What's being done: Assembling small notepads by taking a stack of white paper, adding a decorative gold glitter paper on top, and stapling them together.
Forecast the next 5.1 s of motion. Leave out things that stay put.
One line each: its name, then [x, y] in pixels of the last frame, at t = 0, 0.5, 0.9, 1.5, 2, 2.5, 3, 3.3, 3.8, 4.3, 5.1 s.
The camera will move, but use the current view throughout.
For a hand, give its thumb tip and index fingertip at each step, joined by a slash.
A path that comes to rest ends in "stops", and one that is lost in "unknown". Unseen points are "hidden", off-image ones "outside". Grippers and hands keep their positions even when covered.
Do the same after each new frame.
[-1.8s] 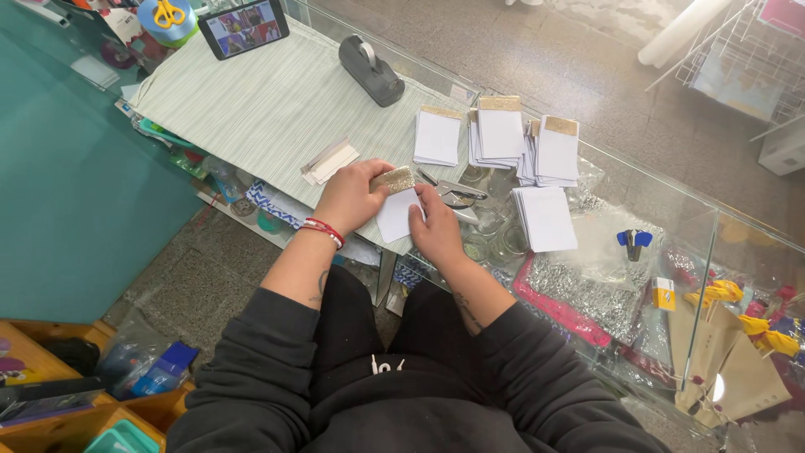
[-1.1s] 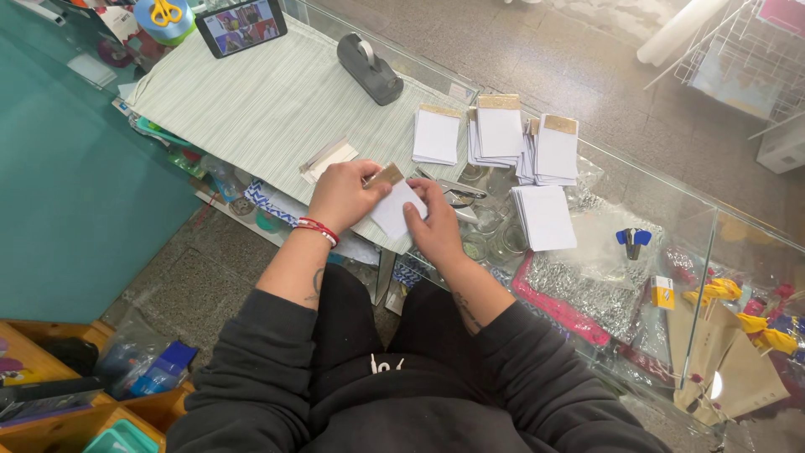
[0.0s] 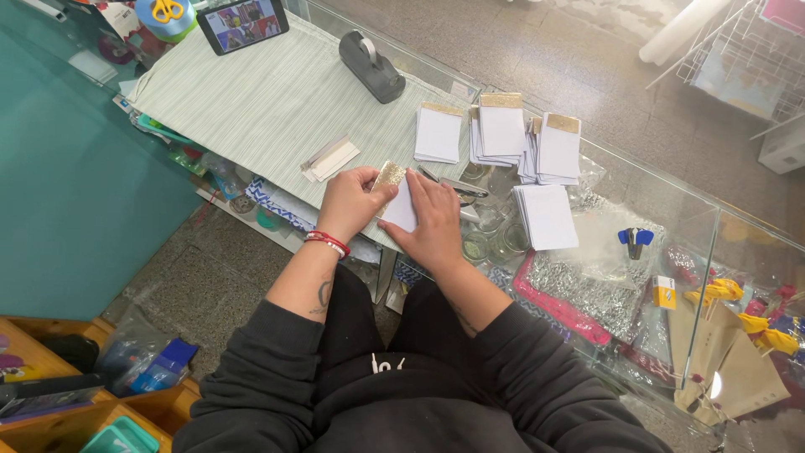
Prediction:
white notepad with gold glitter top: [396, 200] [396, 202] [394, 204] [397, 203] [408, 207] [411, 208] [385, 160] [404, 169] [384, 143] [365, 142] [366, 146]
black and chrome plier stapler: [464, 193] [464, 193] [464, 193] [464, 193] [464, 193] [464, 193] [464, 193] [464, 193] [442, 191] [437, 192] [406, 185]
left hand: [394, 191]/[386, 190] [392, 193]/[382, 197] [393, 197]/[375, 205] [398, 199]/[373, 207] [411, 206]/[394, 214] [410, 210]/[398, 212] [378, 177]/[365, 163] [403, 193]/[394, 184] [383, 174]/[384, 170] [374, 172]/[373, 169] [375, 172]/[373, 170]
right hand: [376, 224]/[408, 173] [375, 226]/[405, 172] [377, 228]/[404, 175] [380, 227]/[408, 177] [382, 225]/[418, 171] [384, 224]/[421, 177] [404, 211]/[447, 167] [421, 201]/[457, 168] [424, 209]/[447, 173] [418, 206]/[447, 181] [392, 213]/[401, 210]

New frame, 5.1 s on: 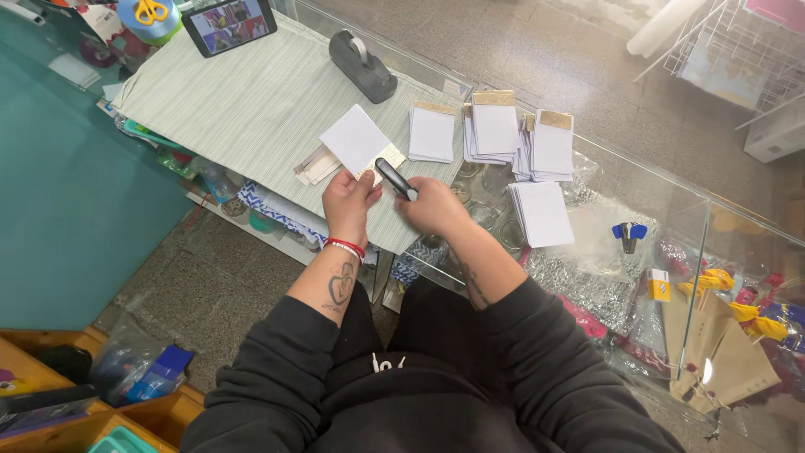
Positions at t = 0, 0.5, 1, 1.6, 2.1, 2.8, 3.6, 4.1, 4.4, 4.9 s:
white notepad with gold glitter top: [361, 146] [358, 146] [360, 145] [358, 149] [359, 146] [394, 172] [410, 168] [435, 129] stops
black and chrome plier stapler: [404, 186] [403, 187] [406, 189] [404, 193] [419, 205] [429, 210] stops
left hand: [371, 172]/[368, 170] [371, 173]/[368, 169] [379, 178]/[375, 180] [376, 180]/[371, 180] [376, 178]/[366, 173] [384, 197]/[382, 189] [358, 170]/[362, 158] [381, 186]/[382, 172] [387, 193]/[390, 182] [389, 195]/[394, 191]
right hand: [389, 213]/[397, 210] [386, 198]/[401, 205] [388, 198]/[404, 205] [386, 202]/[404, 205] [406, 221]/[430, 190] [407, 221]/[430, 181] [432, 171]/[436, 160] [452, 141]/[451, 125] [430, 147]/[446, 131] [428, 145]/[450, 128]

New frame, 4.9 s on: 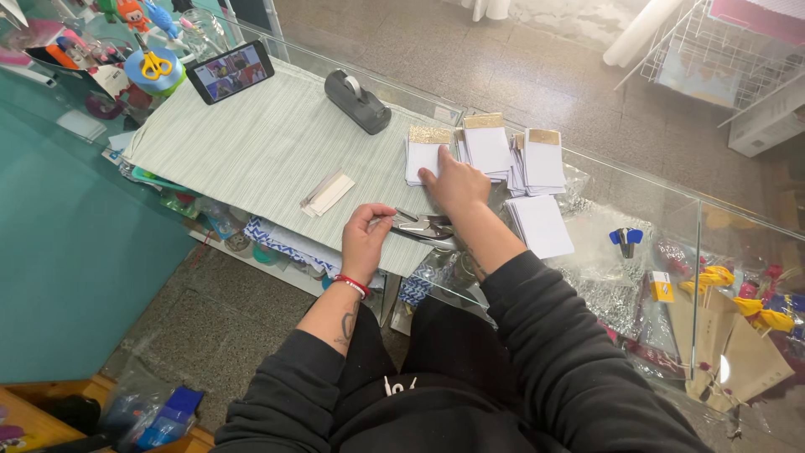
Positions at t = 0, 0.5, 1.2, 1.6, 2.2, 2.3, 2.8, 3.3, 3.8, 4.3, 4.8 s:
small stack of white paper: hidden hidden hidden hidden hidden hidden hidden hidden [534, 217] [551, 209] [420, 213]
right hand: [423, 169]/[442, 151] [415, 191]/[422, 138] [429, 152]/[423, 121] [436, 142]/[429, 131] [430, 122]/[426, 114] [428, 121]/[425, 114] [422, 129]/[417, 115] [486, 173]/[481, 163] [520, 239]/[553, 222] [531, 231]/[567, 211] [413, 247]/[437, 196]

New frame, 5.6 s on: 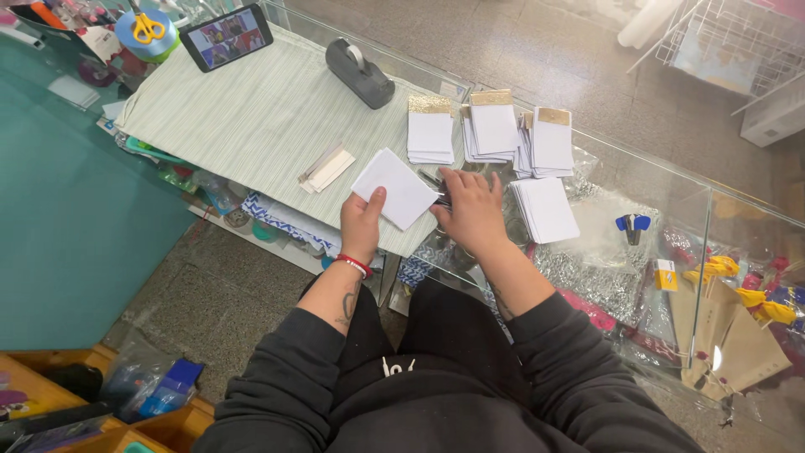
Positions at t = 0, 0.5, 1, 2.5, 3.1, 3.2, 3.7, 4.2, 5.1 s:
black and chrome plier stapler: [441, 195] [458, 194] stops
small stack of white paper: [395, 189] [388, 192] [391, 195] [388, 195] [387, 196] [387, 195] [387, 197] [386, 198] [388, 206]
folded gold glitter paper strip: hidden hidden hidden [334, 157] [334, 158] [334, 157] [339, 160] [377, 155] [379, 176]
left hand: [381, 188]/[386, 183] [380, 192]/[376, 183] [384, 200]/[379, 191] [319, 180]/[313, 171] [317, 177]/[315, 169] [317, 178]/[317, 172] [320, 170]/[317, 172] [358, 167]/[355, 166] [365, 189]/[378, 169]
right hand: [435, 211]/[443, 170] [401, 202]/[397, 190] [404, 207]/[404, 179] [405, 201]/[403, 200] [402, 201]/[403, 202] [404, 202]/[404, 203] [404, 202]/[403, 202] [406, 202]/[402, 192] [407, 203]/[398, 189]

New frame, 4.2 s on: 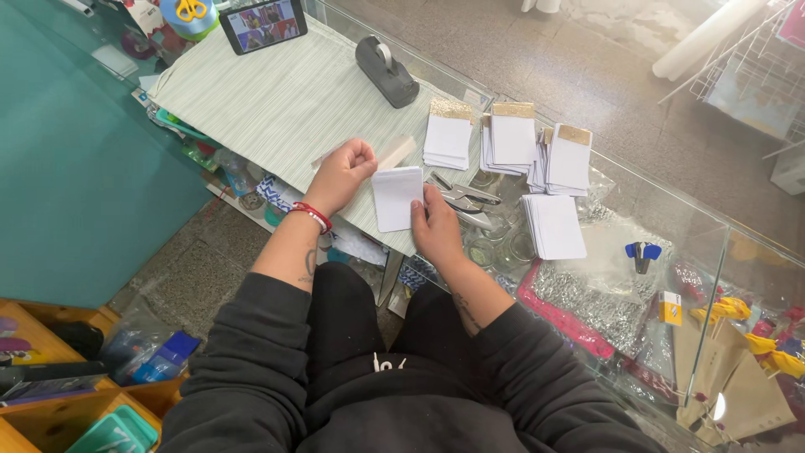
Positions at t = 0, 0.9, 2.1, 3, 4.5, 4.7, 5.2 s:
small stack of white paper: [398, 198] [399, 206] [410, 180] [412, 180] [416, 162] stops
folded gold glitter paper strip: [394, 155] [393, 176] [380, 165] [379, 170] [401, 194] [413, 199] [417, 200]
left hand: [374, 164]/[371, 163] [378, 187]/[393, 168] [380, 170]/[376, 165] [381, 174]/[374, 167] [402, 191]/[398, 183] [410, 198]/[405, 189] [409, 196]/[407, 193]
right hand: [417, 204]/[414, 194] [418, 206]/[411, 191] [426, 191]/[426, 180] [432, 190]/[428, 182] [418, 197]/[417, 198] [433, 192]/[426, 194] [439, 191]/[433, 192]

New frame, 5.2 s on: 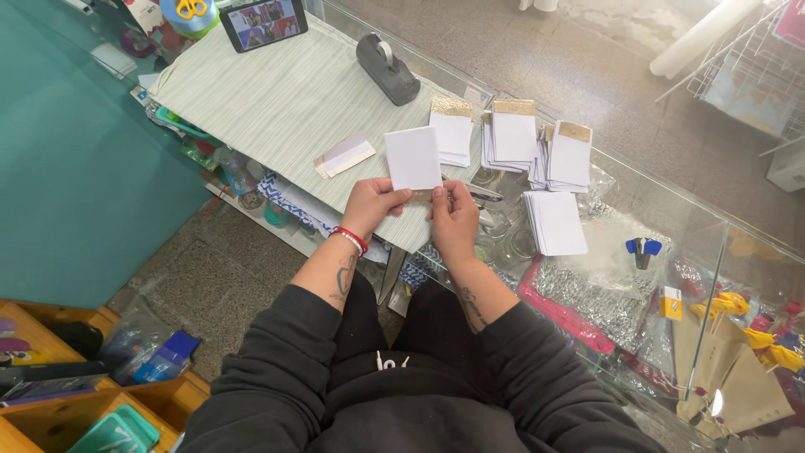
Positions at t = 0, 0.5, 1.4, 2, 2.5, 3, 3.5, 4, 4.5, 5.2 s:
black and chrome plier stapler: [478, 198] [478, 198] [478, 198] [451, 196] [420, 193] [415, 184] stops
small stack of white paper: [414, 161] [416, 165] [415, 164] [389, 145] [373, 140] [377, 146] [374, 147] [371, 149] [376, 140] [377, 143]
folded gold glitter paper strip: [419, 196] [421, 199] [420, 198] [410, 174] [396, 164] [403, 165] [400, 165] [393, 171] [400, 163] [401, 162]
left hand: [411, 192]/[409, 189] [417, 199]/[413, 191] [417, 196]/[412, 192] [400, 175]/[398, 178] [387, 168]/[385, 172] [394, 171]/[391, 173] [393, 170]/[389, 172] [375, 158]/[378, 173] [384, 161]/[383, 175] [390, 168]/[390, 175]
right hand: [441, 187]/[435, 188] [423, 192]/[428, 194] [432, 189]/[431, 184] [433, 206]/[465, 180] [410, 205]/[428, 194] [405, 188]/[417, 213] [399, 201]/[415, 214] [395, 204]/[413, 215] [398, 199]/[416, 213] [397, 197]/[415, 209]

